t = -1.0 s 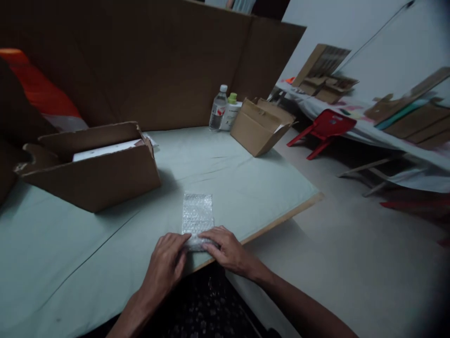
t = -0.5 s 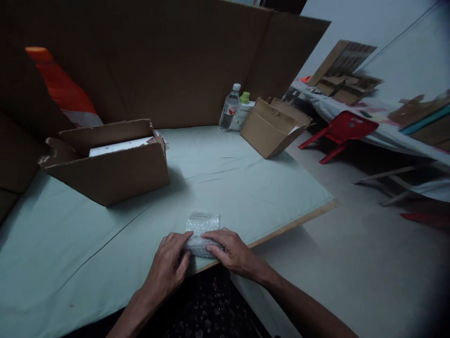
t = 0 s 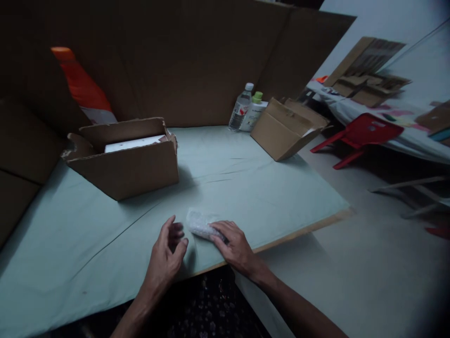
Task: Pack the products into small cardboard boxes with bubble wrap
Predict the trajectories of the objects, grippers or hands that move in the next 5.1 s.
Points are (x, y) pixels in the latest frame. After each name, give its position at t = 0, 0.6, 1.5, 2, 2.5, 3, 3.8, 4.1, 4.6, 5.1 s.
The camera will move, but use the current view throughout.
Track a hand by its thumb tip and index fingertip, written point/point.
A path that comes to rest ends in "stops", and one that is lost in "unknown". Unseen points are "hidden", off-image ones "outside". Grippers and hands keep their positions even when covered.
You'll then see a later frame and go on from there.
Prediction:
small cardboard box with white product: (127, 162) (127, 162) (132, 159) (136, 159) (134, 164) (196, 188) (290, 186) (386, 178) (288, 151) (288, 151)
bubble wrap sheet: (202, 225) (194, 241) (101, 134) (106, 154) (101, 158) (101, 158) (101, 158) hidden hidden hidden
left hand: (186, 236)/(175, 217) (187, 246)/(188, 218) (83, 166)/(88, 161) (95, 171)/(60, 155) (111, 183)/(104, 173) (157, 205)/(157, 196) (215, 207)/(210, 191) (223, 219)/(225, 212) (219, 231)/(225, 223) (170, 248)/(179, 233)
right hand: (211, 236)/(206, 229) (201, 245)/(193, 234) (112, 127)/(92, 126) (108, 152)/(94, 153) (172, 171)/(179, 151) (222, 205)/(229, 184) (294, 211)/(305, 190) (361, 204)/(388, 202) (320, 208)/(337, 203) (174, 214)/(166, 200)

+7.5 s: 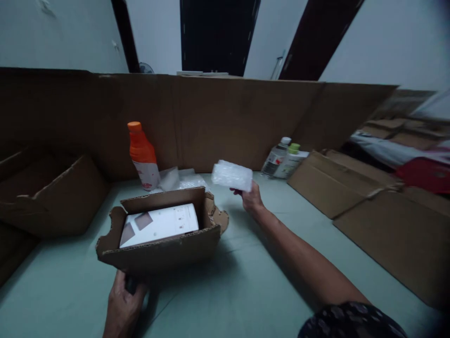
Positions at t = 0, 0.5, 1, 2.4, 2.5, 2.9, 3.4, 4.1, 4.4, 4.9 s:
small cardboard box with white product: (163, 235) (157, 250) stops
bubble wrap sheet: (231, 176) (245, 277) (228, 308) (234, 335) (233, 333) (227, 327) outside (221, 337) outside (245, 330)
left hand: (144, 272)/(138, 261) outside/(151, 300) outside outside/(214, 337) outside/(214, 335) outside outside outside/(201, 326) outside/(179, 309) outside/(193, 301)
right hand: (235, 177)/(231, 180) (253, 300)/(248, 290) (244, 289)/(242, 288) outside outside outside outside outside outside outside/(247, 315)

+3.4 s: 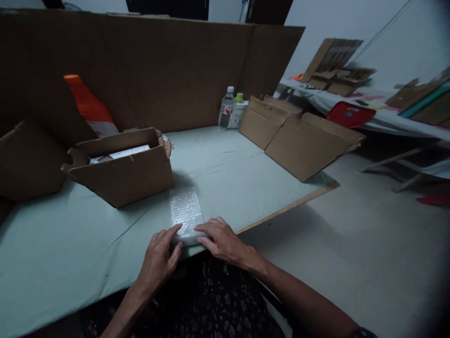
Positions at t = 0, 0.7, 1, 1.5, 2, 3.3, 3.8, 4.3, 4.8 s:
small cardboard box with white product: (123, 170) (123, 170) (123, 170) (123, 170) (123, 170) (123, 170) (177, 153) (198, 168) (234, 156)
bubble wrap sheet: (187, 216) (183, 214) (178, 220) (187, 193) (161, 137) (155, 146) stops
left hand: (178, 240)/(181, 225) (174, 223)/(171, 214) (168, 219)/(155, 209) (161, 207)/(161, 198) (161, 202)/(166, 197) (110, 204)/(109, 197) (157, 178)/(150, 167) (174, 188)/(164, 183) (211, 164)/(204, 163)
right hand: (199, 237)/(192, 228) (192, 233)/(185, 221) (186, 223)/(181, 218) (191, 197)/(190, 189) (160, 132)/(163, 133) (186, 138)/(184, 138) (206, 164)/(205, 161) (226, 192)/(226, 165) (247, 173)/(253, 158)

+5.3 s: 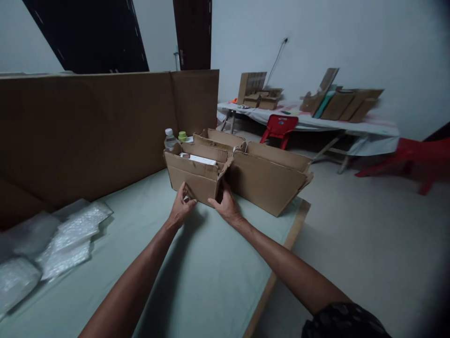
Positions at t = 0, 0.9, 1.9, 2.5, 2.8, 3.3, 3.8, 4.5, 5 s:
small cardboard box with white product: (197, 175) (194, 166) stops
bubble wrap sheet: hidden (78, 221) (78, 221) (78, 221) (78, 221) (65, 245) (35, 297) (81, 253) outside
left hand: (197, 199)/(186, 181) outside/(189, 299) unknown
right hand: (208, 198)/(219, 178) (205, 205)/(205, 202) (112, 300)/(106, 284) outside (49, 328)/(15, 326) (61, 230)/(57, 232) outside (105, 270)/(96, 273) outside

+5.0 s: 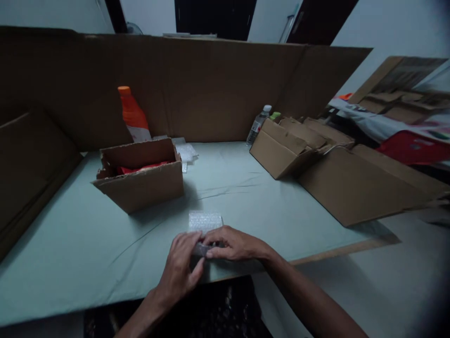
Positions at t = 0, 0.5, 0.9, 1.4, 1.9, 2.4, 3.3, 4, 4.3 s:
bubble wrap sheet: (205, 232) (200, 222) (200, 217) (203, 221) (202, 225) (200, 230) (197, 231) (203, 217) (171, 140)
left hand: (198, 256)/(201, 234) (189, 269)/(197, 265) (190, 241)/(190, 226) (190, 253)/(195, 238) (192, 254)/(196, 237) (193, 255)/(197, 239) (187, 233)/(188, 223) (156, 221)/(158, 203) (128, 189)/(131, 178)
right hand: (208, 255)/(201, 257) (204, 227)/(194, 217) (219, 248)/(210, 237) (209, 248)/(202, 245) (210, 252)/(203, 245) (211, 251)/(203, 246) (202, 231)/(203, 214) (212, 216)/(210, 209) (186, 144)/(186, 134)

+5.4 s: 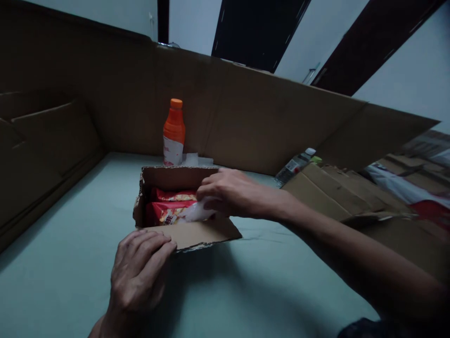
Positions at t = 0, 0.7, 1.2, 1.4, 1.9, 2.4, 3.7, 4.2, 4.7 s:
small cardboard box with red snack packets: (183, 211) (185, 210) (182, 204) (180, 202) (248, 260) (273, 258) outside stops
bubble wrap sheet: (198, 210) (183, 216) (194, 205) (194, 205) (194, 205) (194, 205) hidden hidden hidden
left hand: (164, 253)/(178, 245) (163, 245)/(174, 241) (148, 237)/(128, 210) (157, 225)/(144, 203) (196, 279)/(181, 248) (233, 271)/(220, 249) outside/(268, 318) outside unknown
right hand: (206, 204)/(203, 207) (199, 211)/(203, 218) (241, 224)/(239, 205) (217, 223)/(213, 203) (283, 295)/(279, 266) (302, 310)/(310, 242) (269, 320)/(259, 298) (184, 324)/(167, 311) (190, 336)/(180, 305)

